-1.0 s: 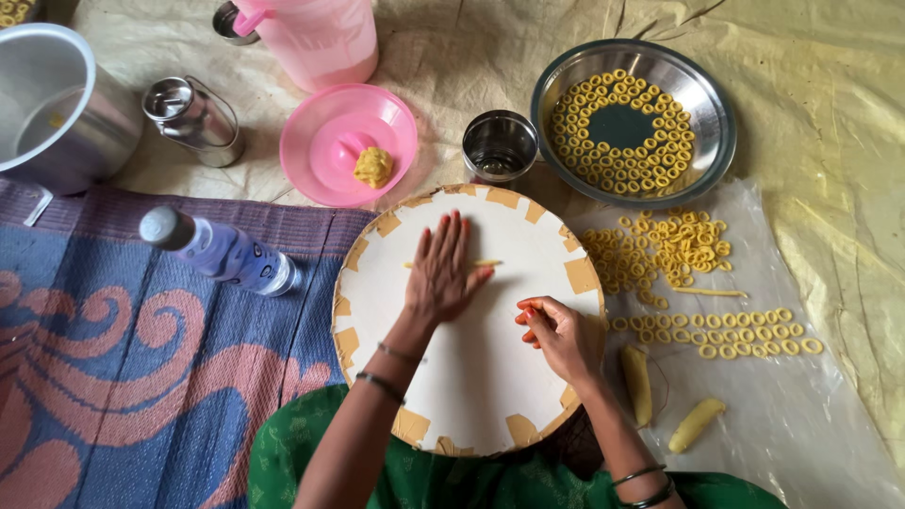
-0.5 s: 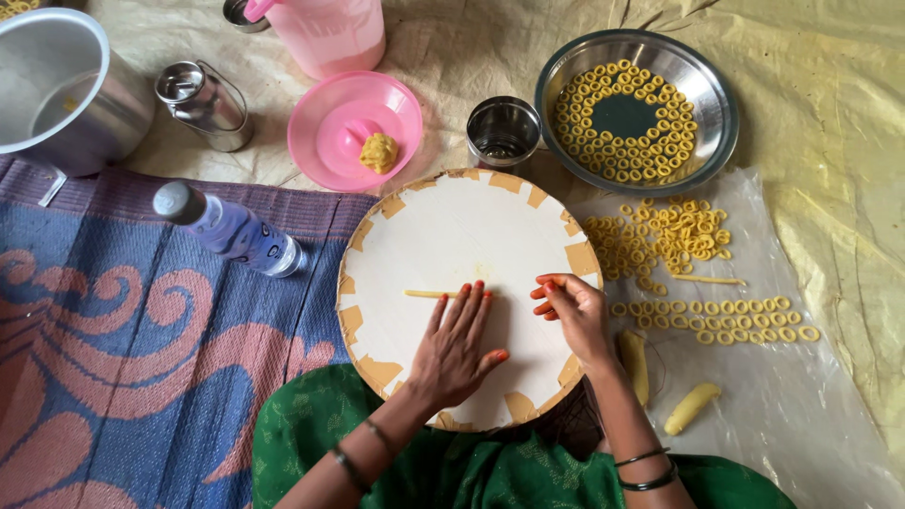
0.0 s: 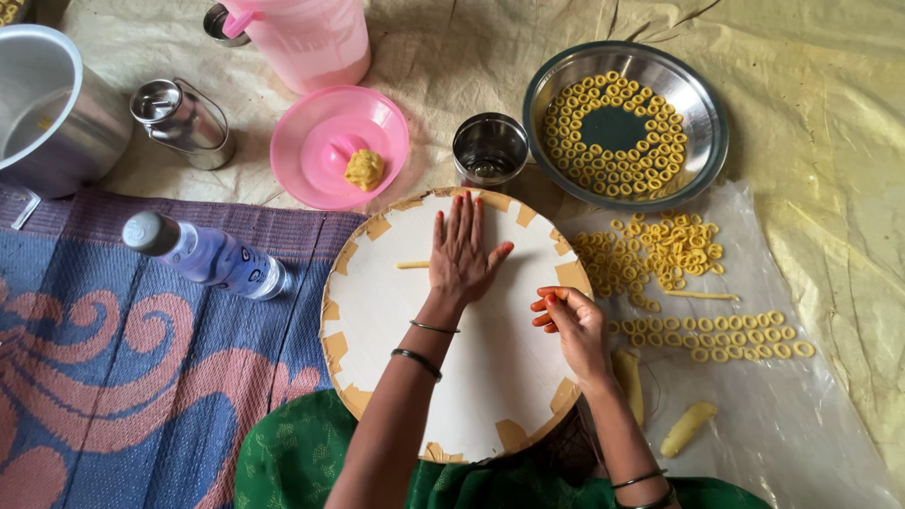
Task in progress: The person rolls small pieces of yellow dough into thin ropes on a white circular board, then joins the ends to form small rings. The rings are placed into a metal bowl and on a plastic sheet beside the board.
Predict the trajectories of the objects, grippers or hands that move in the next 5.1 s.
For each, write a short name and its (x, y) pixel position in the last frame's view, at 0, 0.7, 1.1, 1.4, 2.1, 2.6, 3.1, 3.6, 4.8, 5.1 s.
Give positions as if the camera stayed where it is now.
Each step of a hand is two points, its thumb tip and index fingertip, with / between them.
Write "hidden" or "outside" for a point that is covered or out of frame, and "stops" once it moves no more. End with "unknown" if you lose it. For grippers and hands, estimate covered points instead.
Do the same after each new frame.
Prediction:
thin yellow dough rope: (444, 264) (447, 317) (448, 279) (457, 319) (460, 274) (463, 338) (459, 279) (467, 334) (468, 348) (467, 306)
left hand: (513, 244)/(475, 198) (520, 341)/(488, 282) (514, 242)/(475, 199) (534, 337)/(497, 278) (530, 248)/(494, 204) (532, 381)/(508, 323) (487, 232)/(450, 189) (509, 366)/(482, 301) (491, 383)/(468, 318) (489, 287)/(457, 234)

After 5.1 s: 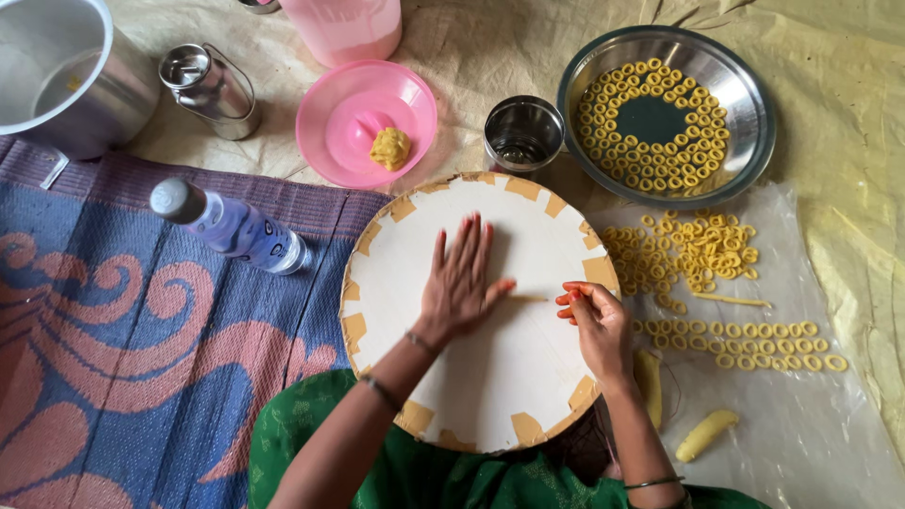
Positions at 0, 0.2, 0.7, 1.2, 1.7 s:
thin yellow dough rope: (488, 297) (488, 268) (488, 339) (488, 270) (486, 327)
left hand: (512, 280)/(482, 222) (506, 214)/(467, 163) (519, 376)/(494, 302) (511, 216)/(476, 167) (505, 353)/(483, 286)

